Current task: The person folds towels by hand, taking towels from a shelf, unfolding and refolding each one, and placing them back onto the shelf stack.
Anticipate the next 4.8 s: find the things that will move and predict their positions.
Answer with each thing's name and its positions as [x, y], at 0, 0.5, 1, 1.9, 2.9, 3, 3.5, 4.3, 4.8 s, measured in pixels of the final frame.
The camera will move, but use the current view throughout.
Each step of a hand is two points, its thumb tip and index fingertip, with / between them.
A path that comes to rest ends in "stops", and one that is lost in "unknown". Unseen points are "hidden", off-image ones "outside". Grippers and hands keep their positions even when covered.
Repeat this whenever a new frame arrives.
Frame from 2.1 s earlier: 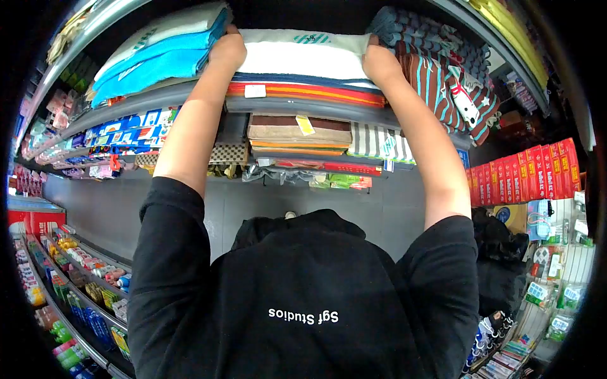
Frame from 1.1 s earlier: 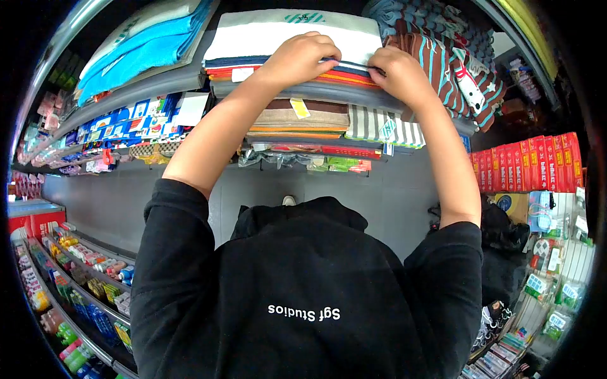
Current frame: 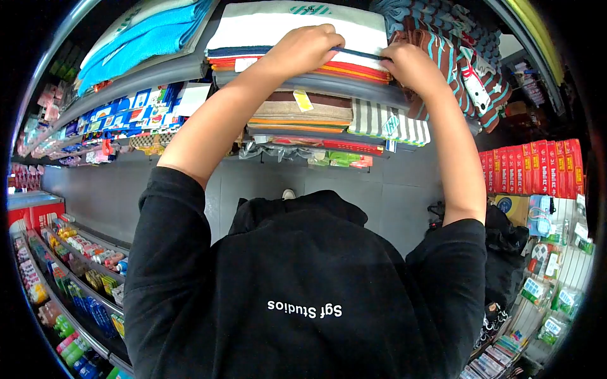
white towel with navy trim and green logo: [136, 13] [136, 13] [136, 13] [136, 13] [136, 13] [136, 13] [136, 13] [136, 13] [112, 31]
left hand: [334, 50]/[338, 42] [332, 56]/[342, 44] [340, 48]/[349, 37] [345, 72]/[346, 57] [294, 31]/[281, 8] [291, 30]/[278, 9] [279, 28]/[265, 9] [247, 121]/[253, 107] [147, 170]/[150, 163]
right hand: [386, 59]/[385, 52] [392, 69]/[389, 68] [395, 41]/[389, 32] [340, 44]/[335, 29] [336, 27]/[349, 11] [340, 31]/[353, 14] [354, 50]/[375, 39] [272, 31]/[277, 29] outside

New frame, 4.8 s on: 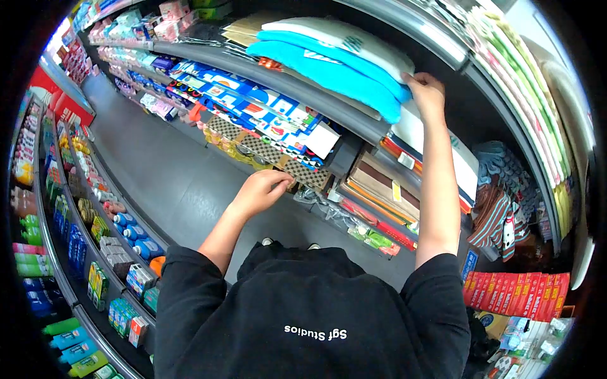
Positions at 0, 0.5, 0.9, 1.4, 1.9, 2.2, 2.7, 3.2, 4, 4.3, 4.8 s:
white towel with navy trim and green logo: [343, 40] [282, 57] [260, 209] [284, 208] [280, 211] [257, 199] [268, 220] [277, 205] [253, 201] [247, 207] [276, 224]
left hand: [287, 183]/[290, 179] [252, 170]/[257, 165] [253, 188]/[263, 169] [265, 202]/[266, 198] [261, 200]/[264, 193] [272, 214]/[277, 210] [267, 212]/[272, 208] [234, 182]/[229, 175] [200, 141]/[200, 133] [230, 159]/[234, 151] [284, 208]/[289, 200]
right hand: [403, 74]/[411, 79] [321, 110]/[330, 98] [279, 208]/[281, 202] [299, 217]/[301, 213] [306, 220]/[310, 216] [281, 219]/[283, 204] [281, 217]/[282, 208] [337, 213]/[335, 195] [320, 225]/[313, 218] [292, 229]/[283, 220] [287, 217]/[291, 212]

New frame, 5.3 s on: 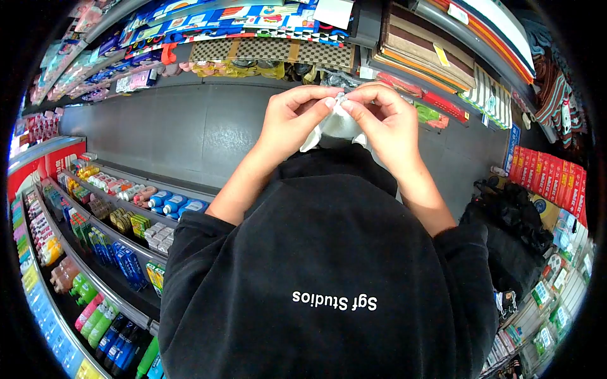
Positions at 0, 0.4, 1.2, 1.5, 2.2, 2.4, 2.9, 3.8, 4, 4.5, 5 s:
white towel with navy trim and green logo: [337, 123] [336, 123] [336, 119] [345, 117] [337, 84] [321, 70] [327, 75] [344, 131] [341, 126] [303, 117] [268, 112]
left hand: [334, 103]/[337, 91] [332, 109]/[335, 97] [324, 104]/[312, 84] [319, 136]/[300, 115] [229, 68]/[225, 65] [204, 61]/[200, 57] [204, 73]/[198, 68] [337, 115]/[333, 102] [340, 109]/[335, 101] [244, 95]/[250, 74] [127, 102]/[150, 88]
right hand: [347, 105]/[349, 99] [345, 106]/[351, 98] [354, 108]/[353, 98] [368, 100]/[368, 90] [455, 75]/[453, 68] [443, 71]/[443, 66] [445, 64]/[446, 58] [334, 105]/[335, 95] [344, 102]/[342, 93] [353, 142]/[346, 125] [371, 113]/[371, 102]

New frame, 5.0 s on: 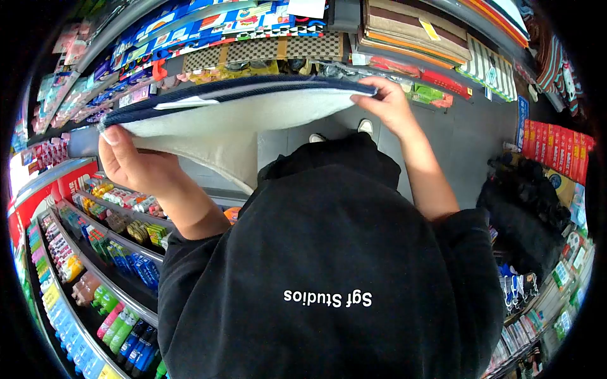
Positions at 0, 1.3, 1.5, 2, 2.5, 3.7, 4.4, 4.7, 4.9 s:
white towel with navy trim and green logo: [237, 116] [233, 95] [231, 95] [243, 94] [235, 96] [312, 126] [329, 93] [323, 90] [304, 89]
left hand: [106, 132]/[124, 116] [103, 121]/[116, 117] [104, 120]/[117, 113] [121, 110]/[132, 99] [123, 115]/[132, 100] [316, 115]/[316, 105] [295, 128]/[292, 123] [243, 106]/[240, 103] [219, 96]/[217, 93]
right hand: [355, 99]/[354, 87] [379, 65]/[381, 61] [375, 67]/[379, 61] [385, 67]/[381, 57] [368, 83]/[363, 70] [323, 109]/[319, 99] [347, 65]/[344, 54] [399, 42]/[396, 38] [412, 40]/[409, 37]

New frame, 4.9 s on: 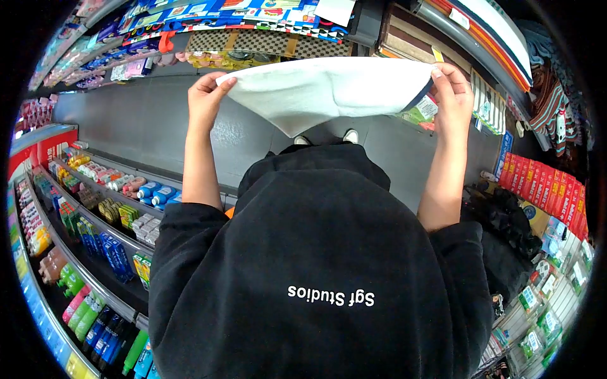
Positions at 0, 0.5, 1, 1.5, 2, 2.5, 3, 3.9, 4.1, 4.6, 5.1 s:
white towel with navy trim and green logo: [324, 91] [326, 73] [324, 82] [322, 79] [335, 68] [335, 94] [334, 105] [336, 96] [338, 90] [352, 95] [351, 103]
left hand: [232, 79]/[230, 76] [267, 57]/[266, 59] [303, 70]/[303, 68] [318, 84]/[316, 74] [324, 93]/[321, 73] [305, 93]/[308, 75] [302, 105]/[306, 86] [285, 84]/[279, 68] [287, 77]/[278, 60] [320, 76]/[315, 53] [341, 93]/[338, 72]
right hand: [435, 70]/[432, 66] [409, 62]/[403, 61] [356, 74]/[355, 69] [332, 90]/[336, 85] [335, 92]/[331, 84] [377, 93]/[370, 70] [372, 107]/[366, 90] [380, 97]/[386, 89] [387, 92]/[392, 87] [399, 113]/[402, 96] [342, 103]/[350, 74]

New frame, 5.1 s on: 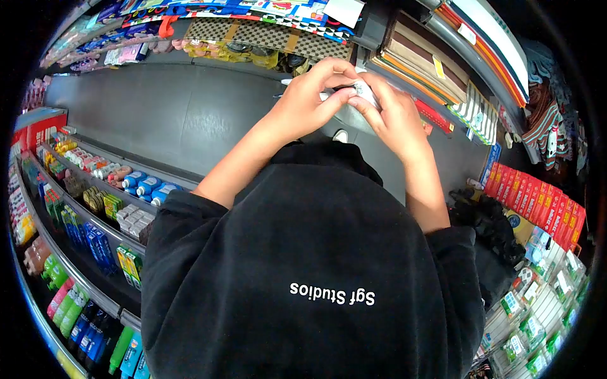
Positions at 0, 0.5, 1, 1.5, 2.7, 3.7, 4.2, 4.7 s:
white towel with navy trim and green logo: [358, 104] [355, 124] [376, 131] [380, 142] [367, 144] [367, 136] [374, 96] [410, 99]
left hand: [350, 93]/[350, 72] [318, 81]/[317, 77] [313, 110]/[314, 94] [313, 106]/[313, 93] [316, 117]/[321, 93] [306, 111]/[309, 100] [285, 83]/[282, 73] [301, 65]/[297, 59]
right hand: [350, 103]/[360, 76] [366, 106]/[372, 89] [411, 108]/[414, 95] [433, 132]/[433, 111] [399, 169]/[403, 144] [408, 161]/[406, 136] [483, 115]/[481, 100] [517, 128]/[513, 116]

